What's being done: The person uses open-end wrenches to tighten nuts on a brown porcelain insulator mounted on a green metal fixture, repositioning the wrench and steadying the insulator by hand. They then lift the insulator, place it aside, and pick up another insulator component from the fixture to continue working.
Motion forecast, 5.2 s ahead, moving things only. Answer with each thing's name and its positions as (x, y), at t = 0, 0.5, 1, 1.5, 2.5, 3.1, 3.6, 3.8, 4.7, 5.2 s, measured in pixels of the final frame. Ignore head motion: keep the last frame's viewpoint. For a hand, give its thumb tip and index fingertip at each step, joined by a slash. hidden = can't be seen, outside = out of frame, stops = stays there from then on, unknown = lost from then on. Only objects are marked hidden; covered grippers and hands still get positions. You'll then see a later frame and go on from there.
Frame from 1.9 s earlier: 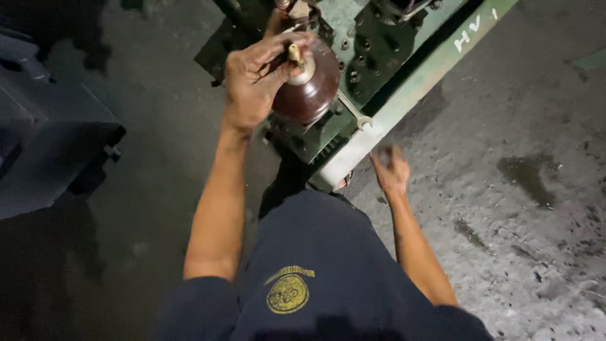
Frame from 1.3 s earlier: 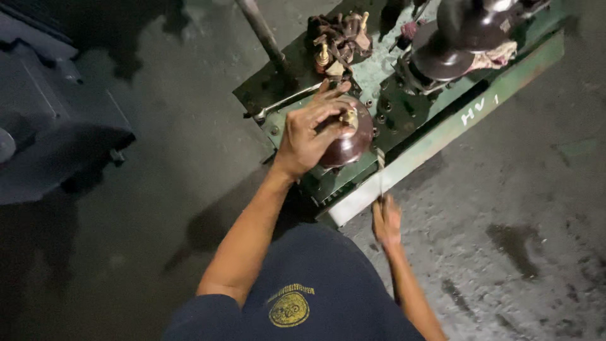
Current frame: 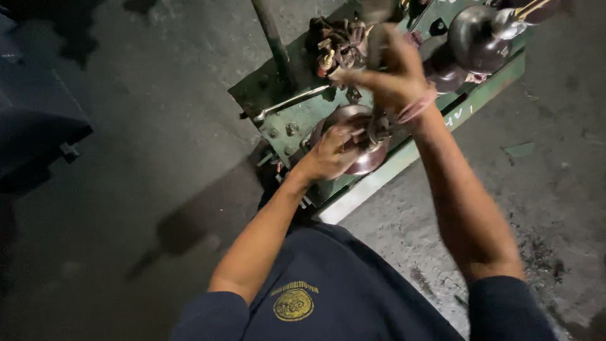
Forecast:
double open-end steel wrench: (377, 71) (427, 162) hidden (459, 171) (442, 197) (448, 202) (455, 208) (454, 200) (478, 219) (500, 227)
small brass nut: hidden (381, 135) (378, 134) (374, 132) (377, 122) (376, 117) (375, 115) (374, 120) (367, 121) (365, 122)
left hand: (366, 150)/(369, 124) (370, 145)/(380, 119) (367, 146)/(382, 121) (380, 140)/(382, 116) (384, 133)/(388, 114) (393, 126)/(377, 107) (380, 128)/(378, 115) (375, 132)/(372, 115) (379, 127)/(365, 109) (380, 129)/(375, 115)
right hand: (364, 61)/(370, 58) (445, 135)/(425, 138) (340, 204)/(361, 191) (519, 157)/(481, 171) (488, 156)/(463, 166) (501, 162)/(466, 176) (501, 165)/(471, 178) (498, 161)/(472, 169) (476, 170)/(448, 182) (476, 175)/(448, 187)

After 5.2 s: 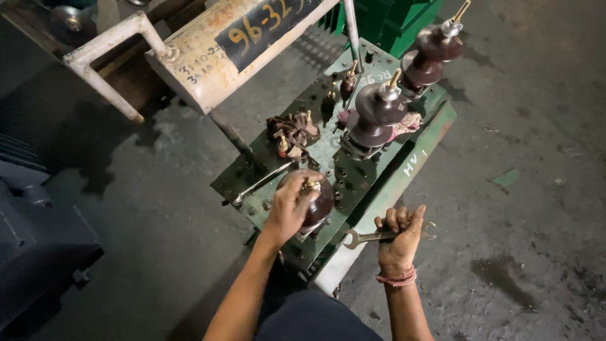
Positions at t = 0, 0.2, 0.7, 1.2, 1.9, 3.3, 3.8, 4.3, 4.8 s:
double open-end steel wrench: (389, 235) (386, 236) (389, 241) (387, 241) (387, 237) (293, 234) (418, 197) (408, 219) (404, 238)
small brass nut: (310, 186) (309, 186) (307, 186) (308, 186) (309, 186) (314, 189) (324, 178) (325, 171) (316, 179)
left hand: (323, 188)/(315, 178) (321, 188)/(311, 177) (325, 181)/(314, 169) (327, 184)/(323, 169) (320, 192)/(318, 179) (328, 209)/(323, 190) (329, 188)/(328, 175) (339, 175)/(322, 164) (338, 183)/(322, 173)
right hand: (424, 207)/(407, 224) (421, 205)/(403, 226) (425, 213)/(406, 233) (421, 211)/(402, 231) (417, 206)/(402, 228) (291, 248)/(269, 233) (428, 173)/(423, 192) (427, 202)/(420, 218) (416, 211)/(408, 227)

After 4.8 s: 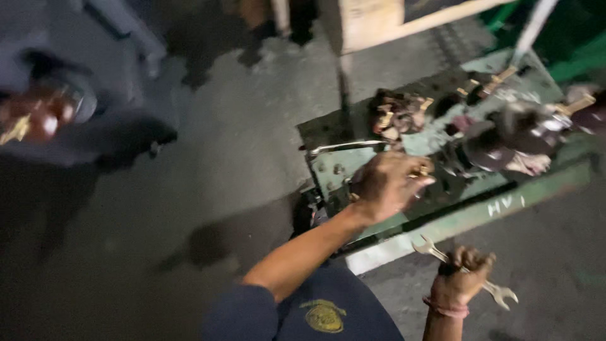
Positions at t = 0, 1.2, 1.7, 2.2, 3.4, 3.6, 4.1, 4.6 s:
double open-end steel wrench: (464, 272) (424, 270) (439, 288) (417, 282) (455, 297) (456, 293) (457, 292) (453, 289)
right hand: (494, 254)/(474, 264) (460, 264)/(426, 259) (474, 283)/(442, 276) (439, 275)/(431, 265) (487, 287)/(465, 292) (487, 281)/(467, 288) (487, 280)/(467, 286) (482, 277)/(462, 283)

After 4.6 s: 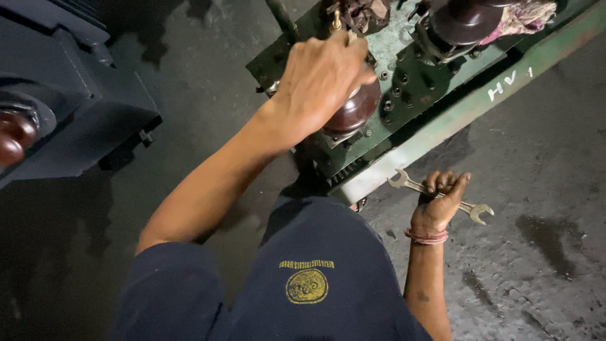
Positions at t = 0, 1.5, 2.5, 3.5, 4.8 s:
left hand: (368, 76)/(354, 59) (296, 105)/(297, 98) (326, 91)/(327, 86) (354, 112)/(353, 73) (376, 49)/(375, 50)
right hand: (470, 176)/(451, 187) (389, 168)/(393, 166) (384, 196)/(389, 200) (266, 18)/outside (485, 107)/(456, 104)

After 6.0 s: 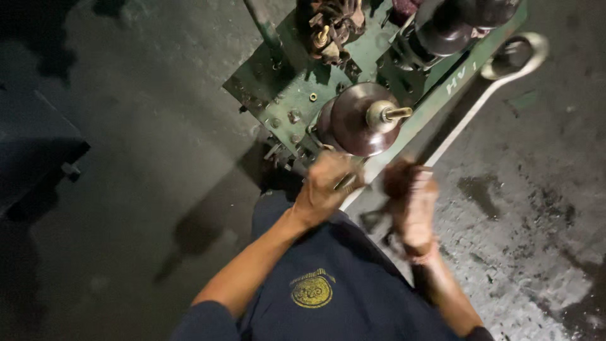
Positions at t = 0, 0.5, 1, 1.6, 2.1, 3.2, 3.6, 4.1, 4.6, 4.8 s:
long offset ring wrench: (445, 147) (443, 119) (438, 123) (441, 180) (426, 201) (419, 191) (415, 212) (413, 240) (407, 205) (411, 151)
silver metal insulator cap: (382, 116) (382, 116) (382, 116) hidden hidden hidden (262, 151) (283, 126) (302, 104) (298, 99)
left hand: (359, 183)/(358, 169) (390, 123)/(378, 92) (388, 120)/(378, 86) (371, 125)/(374, 110) (352, 116)/(355, 110) (385, 177)/(352, 159) (275, 154)/(275, 153) (310, 113)/(314, 90) (300, 127)/(308, 102) (294, 129)/(292, 106)
right hand: (430, 171)/(396, 180) (473, 128)/(475, 122) (468, 119)/(461, 145) (454, 180)/(432, 198) (438, 202)/(417, 216) (426, 190)/(411, 203) (424, 206)/(412, 231) (423, 233)/(408, 257) (410, 204)/(404, 221) (404, 151)/(411, 151)

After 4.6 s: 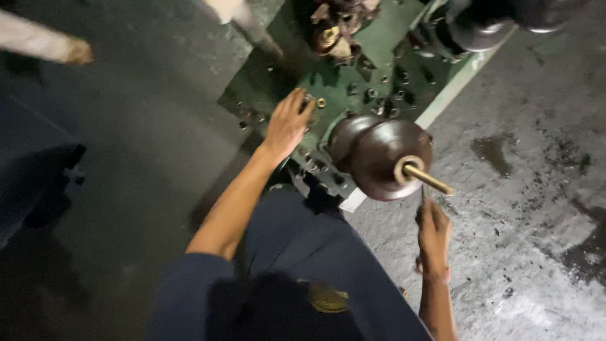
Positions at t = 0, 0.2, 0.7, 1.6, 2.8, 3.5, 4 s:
long offset ring wrench: (423, 204) (428, 143) (408, 71) (413, 65) (413, 65) (413, 65) hidden
brown porcelain insulator: (384, 156) (384, 156) (384, 156) (384, 156) (385, 145) (382, 137) (440, 141)
left hand: (306, 124)/(313, 98) (301, 132)/(296, 108) (262, 179)/(255, 166) (307, 144)/(304, 131) (370, 126)/(363, 100) (365, 102)/(373, 91) (401, 79)/(415, 47)
right hand: (426, 202)/(420, 217) (420, 143)/(428, 142) (399, 85)/(410, 70) (364, 163)/(391, 142) (403, 174)/(431, 143) (365, 160)/(382, 122) (458, 144)/(490, 92)

